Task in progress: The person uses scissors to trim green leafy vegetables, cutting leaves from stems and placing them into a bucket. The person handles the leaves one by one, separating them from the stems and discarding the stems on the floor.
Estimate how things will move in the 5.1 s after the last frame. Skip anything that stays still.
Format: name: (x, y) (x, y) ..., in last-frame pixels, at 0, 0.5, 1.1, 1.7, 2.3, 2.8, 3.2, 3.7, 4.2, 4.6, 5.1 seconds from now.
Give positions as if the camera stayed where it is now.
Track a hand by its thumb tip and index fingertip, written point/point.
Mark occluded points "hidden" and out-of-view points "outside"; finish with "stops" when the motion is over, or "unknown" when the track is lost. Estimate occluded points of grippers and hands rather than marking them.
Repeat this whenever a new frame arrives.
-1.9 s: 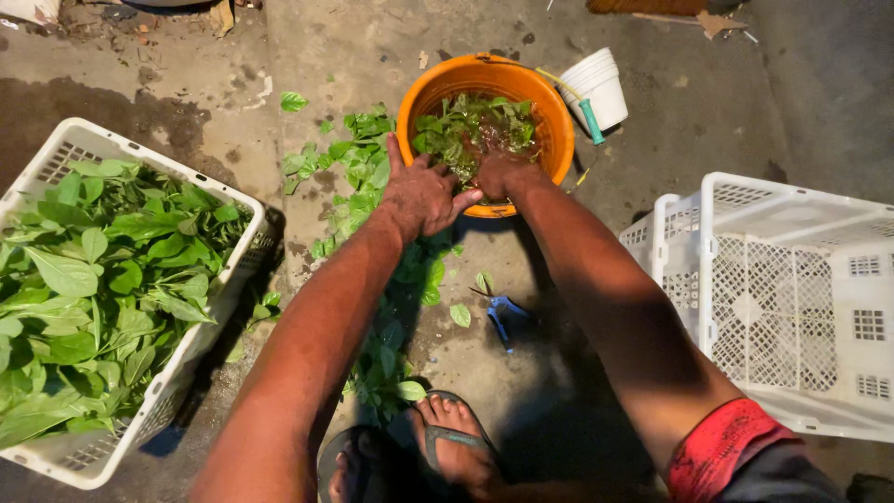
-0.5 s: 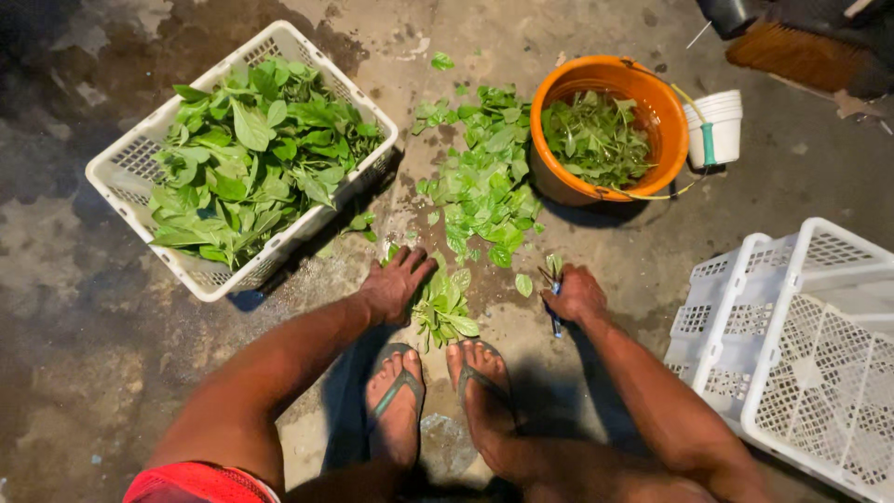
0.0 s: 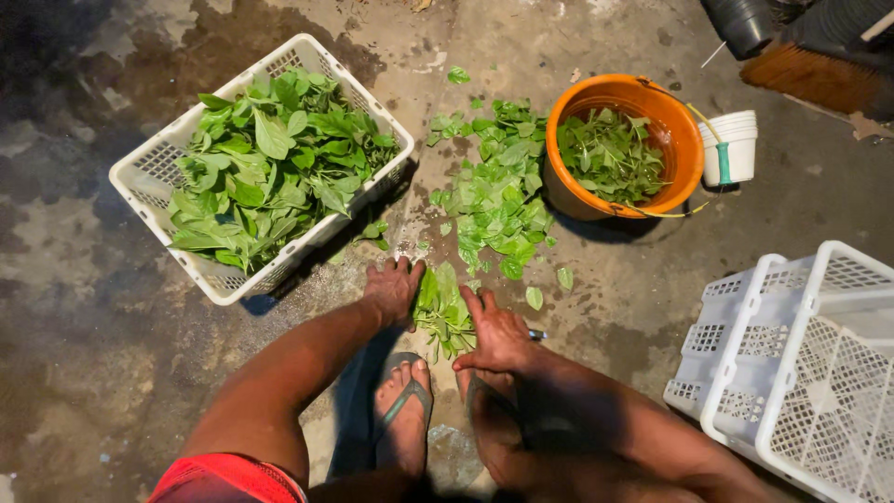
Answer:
blue-handled scissors: (532, 334) (522, 306) (532, 306) (522, 289) (513, 264) (530, 258) (525, 251) (522, 238) (529, 224) (550, 222) (583, 182)
small bunch of leafy stems: (444, 310) (443, 300) (466, 254) stops
green leafy sprig: hidden hidden hidden (468, 229) (502, 209) (493, 197) (484, 186) (496, 190) (500, 201) (504, 202) (516, 209)
left hand: (406, 326)/(418, 268) (421, 288)/(422, 256) (424, 250)/(431, 202) (454, 239)/(449, 244) (476, 217)/(478, 215) (434, 206)/(446, 193) (430, 185)/(438, 180) (462, 197)/(467, 194) (479, 203)/(477, 206) (481, 200)/(477, 207) (496, 207)/(496, 210)
right hand: (461, 365)/(468, 287) (465, 307)/(464, 282) (508, 284)/(514, 249) (511, 292)/(504, 278) (504, 275)/(501, 265) (521, 265)/(526, 261) (517, 259)/(517, 252) (508, 247)/(514, 237) (507, 243)/(522, 229) (542, 244)/(549, 227) (541, 195)/(558, 180)

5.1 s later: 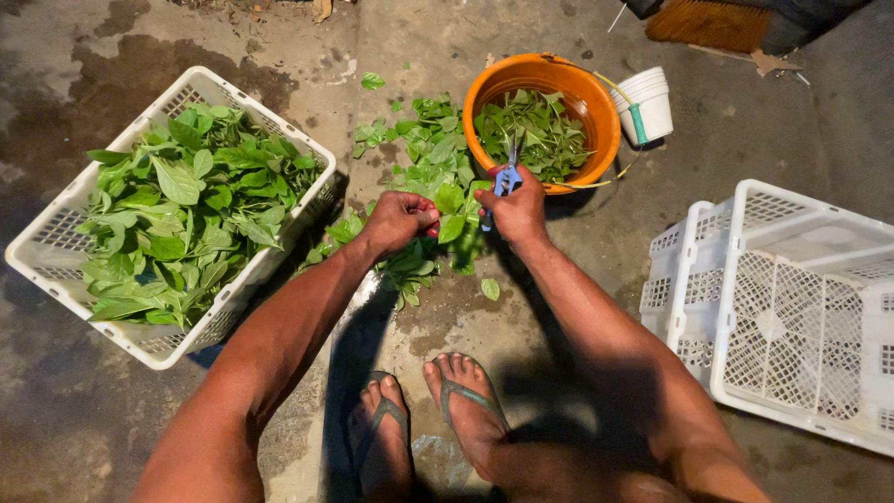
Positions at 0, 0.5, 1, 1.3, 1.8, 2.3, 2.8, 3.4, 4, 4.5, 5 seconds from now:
blue-handled scissors: (507, 177) (497, 249) (474, 234) (479, 215) (480, 217) (474, 212) (478, 223) (459, 246) (530, 176) (496, 217) (468, 259)
green leafy sprig: (455, 212) (448, 211) (439, 208) (431, 200) (429, 207) (435, 210) (439, 212) (438, 210) (482, 183) hidden hidden
green leafy sprig: hidden hidden hidden hidden hidden hidden hidden hidden hidden (357, 238) (402, 184)
left hand: (435, 214)/(436, 217) (425, 195)/(426, 194) (420, 202)/(418, 203) (408, 212)/(402, 215) (410, 223)/(403, 221) (415, 221)/(411, 222) (415, 209)/(417, 205) (418, 204)/(421, 196) (397, 225)/(404, 218) (372, 282)/(365, 280) (394, 213)/(385, 198)
right hand: (474, 195)/(487, 177) (495, 269)/(490, 247) (480, 254)/(482, 241) (497, 230)/(488, 212) (501, 225)/(487, 212) (488, 232)/(480, 214) (481, 247)/(480, 231) (454, 261)/(456, 249) (505, 175)/(506, 172) (471, 219)/(474, 213) (457, 277)/(463, 262)

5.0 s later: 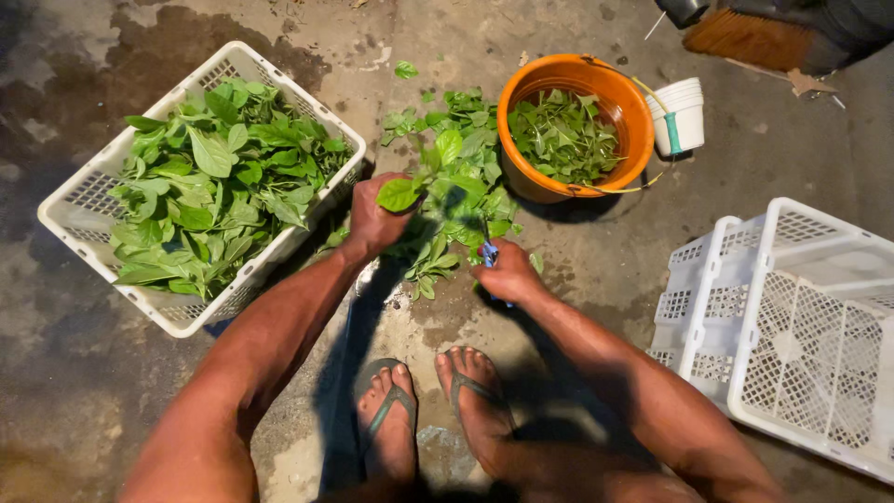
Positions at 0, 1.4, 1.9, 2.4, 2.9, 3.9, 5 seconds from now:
blue-handled scissors: (489, 251) (489, 214) (498, 221) (485, 216) (492, 216) (508, 210) (548, 196)
green leafy sprig: (430, 170) (449, 166) (454, 165) (468, 185) (464, 199) (473, 218) hidden
left hand: (421, 199)/(412, 184) (439, 199)/(440, 192) (438, 202)/(441, 194) (447, 216)/(450, 209) (441, 199)/(447, 197) (438, 214)/(442, 216) (410, 269)/(406, 275)
right hand: (476, 269)/(483, 255) (482, 240)/(480, 216) (490, 245)/(489, 224) (490, 241)/(485, 214) (482, 239)/(478, 210) (488, 222)/(484, 208) (524, 195)/(526, 185)

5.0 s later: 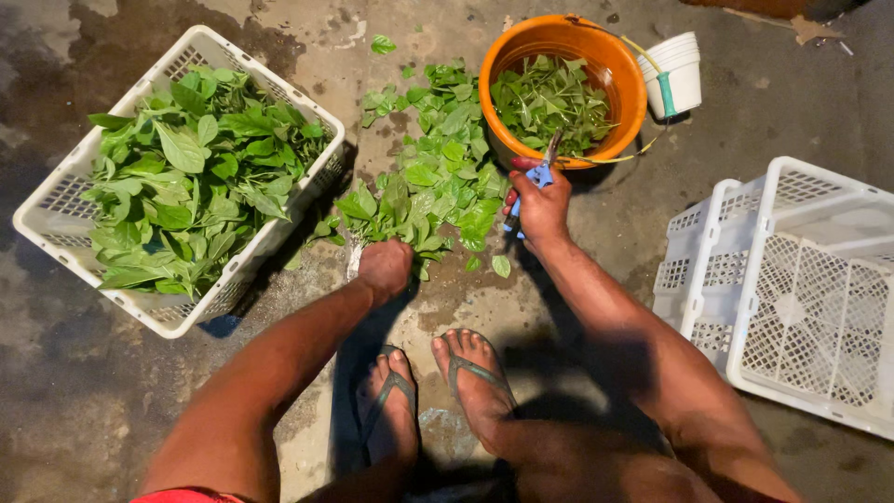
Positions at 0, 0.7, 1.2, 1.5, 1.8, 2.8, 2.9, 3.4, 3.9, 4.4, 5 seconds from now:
blue-handled scissors: (539, 173) (496, 214) (489, 206) (482, 201) (493, 205) (474, 209) (473, 209) (483, 199) (489, 207) (494, 204) (493, 193)
green leafy sprig: (397, 224) (437, 179) (439, 170) (446, 180) (444, 179) (441, 182) (440, 184) (434, 176) (438, 185) (441, 180) (451, 202)
left hand: (403, 256)/(399, 263) (413, 205)/(416, 196) (409, 186)/(414, 175) (414, 191)/(418, 181) (411, 187)/(416, 179) (419, 197)/(425, 186) (422, 200)/(426, 192) (414, 202)/(423, 193) (416, 205)/(423, 197) (421, 214)/(425, 208) (429, 217)/(430, 211)
right hand: (514, 174)/(515, 163) (480, 227)/(481, 216) (478, 225)/(478, 204) (475, 223)/(483, 205) (483, 228)/(486, 209) (482, 223)/(477, 207) (482, 220)/(480, 209) (493, 214)/(475, 189) (491, 231)/(491, 208) (497, 224)/(493, 203) (471, 212)/(471, 208)

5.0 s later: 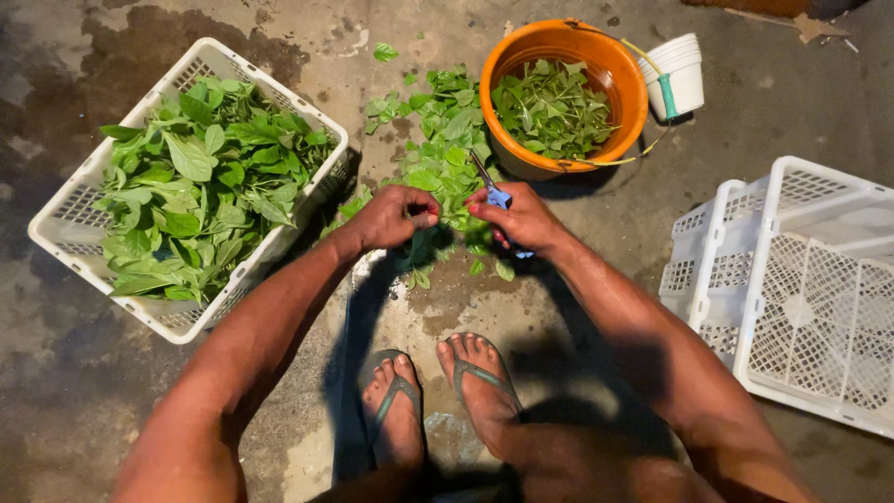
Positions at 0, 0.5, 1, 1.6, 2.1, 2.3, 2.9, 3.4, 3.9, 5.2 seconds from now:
blue-handled scissors: (497, 197) (566, 174) (524, 199) (484, 225) (485, 209) (483, 211) (486, 238) (517, 202) (564, 169) (490, 211)
green leafy sprig: hidden hidden (400, 216) (447, 187) (452, 195) (450, 192) (450, 201) (469, 205) hidden hidden
green leafy sprig: hidden hidden hidden hidden hidden hidden hidden hidden (400, 209) (444, 193)
left hand: (434, 221)/(435, 216) (412, 261)/(390, 252) (406, 259)/(403, 257) (424, 201)/(424, 194) (432, 204)/(434, 197) (432, 205)/(436, 199) (432, 200)/(434, 194) (441, 206)/(443, 198) (413, 244)/(431, 244) (421, 212)/(429, 210)
right hand: (475, 216)/(476, 213) (543, 162)/(539, 160) (498, 199)/(496, 195) (477, 250)/(483, 229) (485, 231)/(487, 216) (487, 231)/(484, 206) (488, 269)/(471, 245) (486, 223)/(492, 209) (535, 155)/(538, 153) (485, 224)/(488, 209)

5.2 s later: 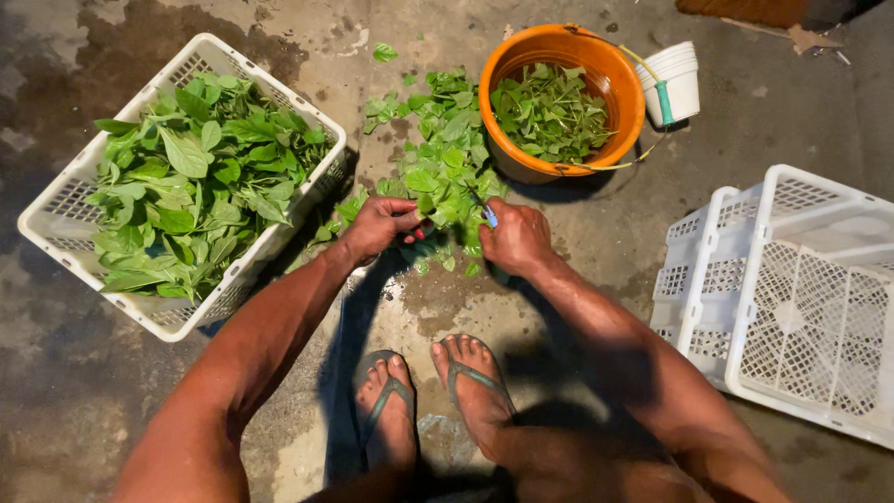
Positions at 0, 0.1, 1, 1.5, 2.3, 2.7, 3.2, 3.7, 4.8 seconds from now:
blue-handled scissors: (489, 215) (490, 216) (478, 222) (477, 239) (579, 170) (525, 202) (505, 218) (495, 226) (481, 228)
green leafy sprig: (443, 197) (444, 196) (446, 224) (451, 217) hidden hidden hidden hidden hidden
green leafy sprig: hidden hidden hidden hidden hidden (360, 216) (362, 214) (390, 205) (450, 196)
left hand: (419, 215)/(427, 213) (420, 217)/(428, 217) (429, 240)/(434, 243) (428, 219)/(433, 212) (357, 202)/(355, 197) (363, 243)/(359, 249) (381, 224)/(374, 237) (393, 230)/(395, 229) (428, 220)/(435, 219)
right hand: (483, 228)/(486, 213) (490, 229)/(489, 210) (494, 230)/(486, 224) (488, 257)/(480, 241) (558, 149)/(561, 150) (497, 200)/(503, 188) (479, 221)/(482, 210) (471, 233)/(474, 224) (471, 253)/(475, 228)

